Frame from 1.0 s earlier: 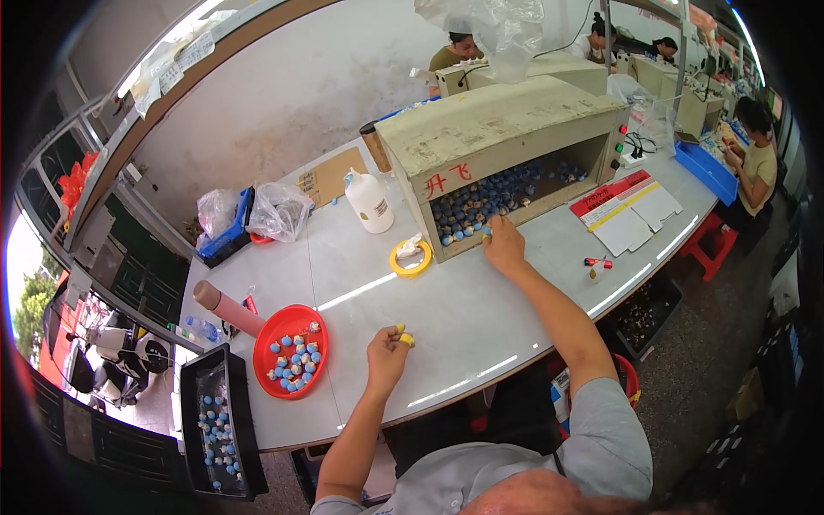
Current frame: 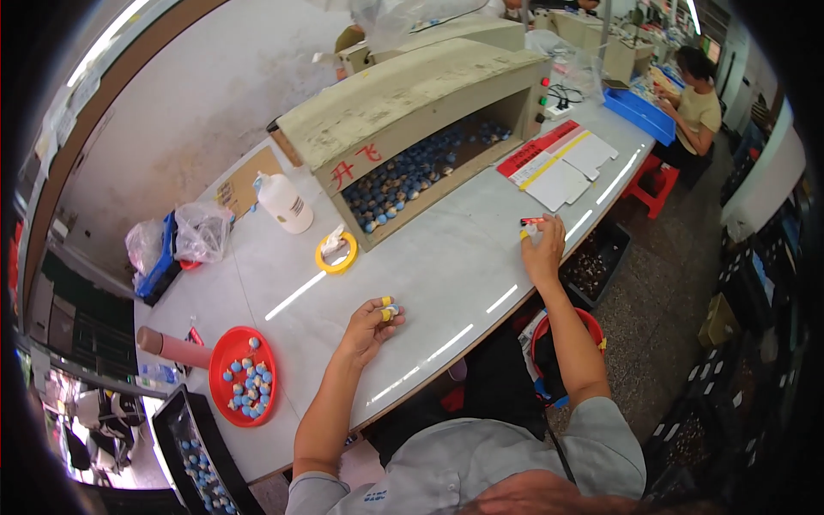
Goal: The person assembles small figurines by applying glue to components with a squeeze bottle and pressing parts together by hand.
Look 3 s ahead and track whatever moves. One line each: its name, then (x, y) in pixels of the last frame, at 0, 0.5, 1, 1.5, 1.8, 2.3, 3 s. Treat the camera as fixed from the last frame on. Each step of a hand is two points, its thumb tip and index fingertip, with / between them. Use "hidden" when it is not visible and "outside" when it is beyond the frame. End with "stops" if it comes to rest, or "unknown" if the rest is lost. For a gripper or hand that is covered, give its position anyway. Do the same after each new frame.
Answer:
small translucent glue squeeze bottle: (532, 233) (421, 312) (420, 322) (420, 326) (417, 329) stops
small blue figurine head: (393, 310) (391, 325) (396, 331) (397, 332) (393, 331) stops
left hand: (391, 307)/(393, 297) (389, 327)/(392, 317) (395, 337)/(401, 324) (394, 340)/(401, 324) (392, 337)/(398, 324) stops
right hand: (527, 235)/(540, 221) (414, 318)/(410, 301) (413, 324)/(412, 314) (411, 327)/(410, 317) stops

